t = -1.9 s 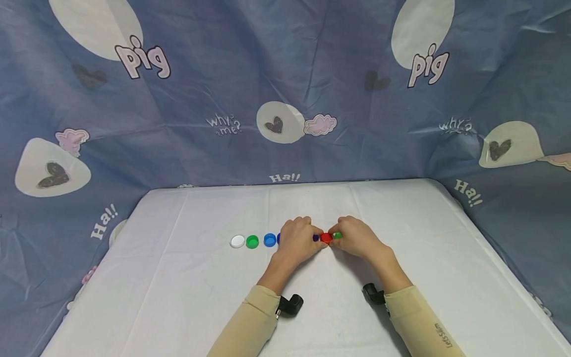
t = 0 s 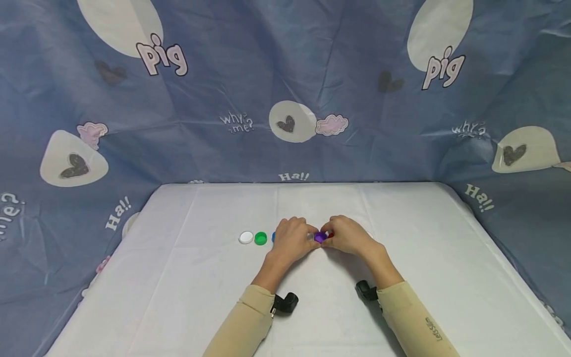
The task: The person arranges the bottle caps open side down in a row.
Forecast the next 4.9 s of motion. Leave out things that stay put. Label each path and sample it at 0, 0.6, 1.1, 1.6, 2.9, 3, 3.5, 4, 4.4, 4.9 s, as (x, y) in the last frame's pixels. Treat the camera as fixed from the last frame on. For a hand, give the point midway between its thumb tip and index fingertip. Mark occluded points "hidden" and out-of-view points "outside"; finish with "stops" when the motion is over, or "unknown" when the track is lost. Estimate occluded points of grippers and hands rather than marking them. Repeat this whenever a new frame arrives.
purple bottle cap: (320, 237) (320, 228) stops
left hand: (314, 239) (314, 230) (314, 229) (314, 229) (315, 225) (316, 224) (316, 227) stops
right hand: (315, 241) (316, 231) stops

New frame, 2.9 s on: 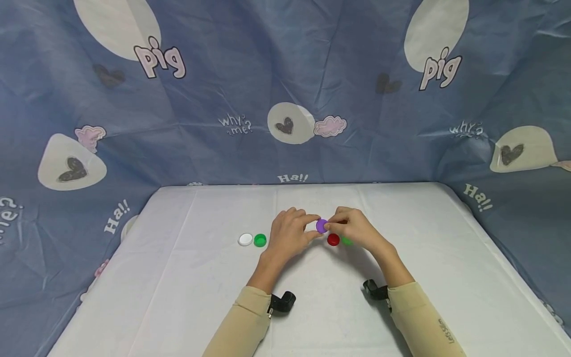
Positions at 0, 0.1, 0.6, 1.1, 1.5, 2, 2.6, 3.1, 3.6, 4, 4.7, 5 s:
purple bottle cap: (321, 226) (322, 226) (322, 227) (320, 226) (320, 227) (320, 227) (319, 234) (319, 236) stops
left hand: (315, 226) (315, 226) (315, 228) (314, 228) (315, 230) (313, 231) (312, 235) (312, 237) (314, 239) (313, 239) (310, 239) (304, 238)
right hand: (319, 229) (319, 229) (319, 229) (317, 226) (317, 228) (317, 229) (317, 235) (317, 240) (318, 241) (318, 241) (312, 238) (304, 239)

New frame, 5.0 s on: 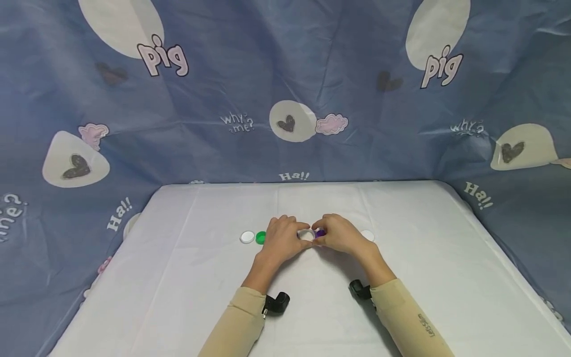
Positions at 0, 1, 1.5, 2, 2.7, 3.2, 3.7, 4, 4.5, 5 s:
white bottle cap: (307, 236) (306, 233) (308, 230) (307, 227) stops
left hand: (305, 236) (299, 235) (298, 233) (298, 228) stops
right hand: (306, 237) (303, 235) (302, 232) (304, 230) (305, 225) (306, 225) (307, 228) (309, 228) (308, 227) (305, 225)

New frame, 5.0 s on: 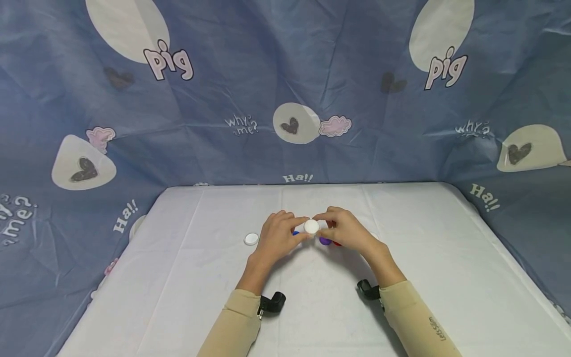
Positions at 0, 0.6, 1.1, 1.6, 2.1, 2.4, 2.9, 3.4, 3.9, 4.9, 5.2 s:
white bottle cap: (311, 226) (311, 227) (312, 230) (311, 234) (311, 237) stops
left hand: (304, 228) (303, 229) (304, 232) (303, 236) (303, 238) (303, 238) (302, 238) (295, 236) (289, 237) (291, 233) (292, 233)
right hand: (309, 227) (309, 227) (309, 231) (308, 236) (309, 238) (308, 238) (307, 237) (301, 237) (293, 238) (292, 233) (294, 233)

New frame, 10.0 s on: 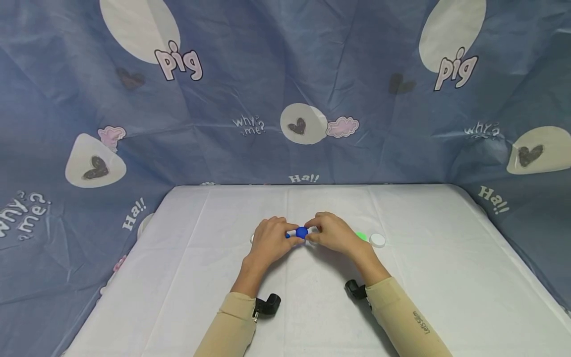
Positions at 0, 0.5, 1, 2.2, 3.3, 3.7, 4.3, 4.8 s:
left hand: (296, 234) (295, 235) (295, 239) (293, 237) (278, 241) (279, 238) (281, 234) (282, 230)
right hand: (299, 233) (299, 235) (299, 238) (298, 235) (284, 240) (284, 238) (284, 234) (285, 232)

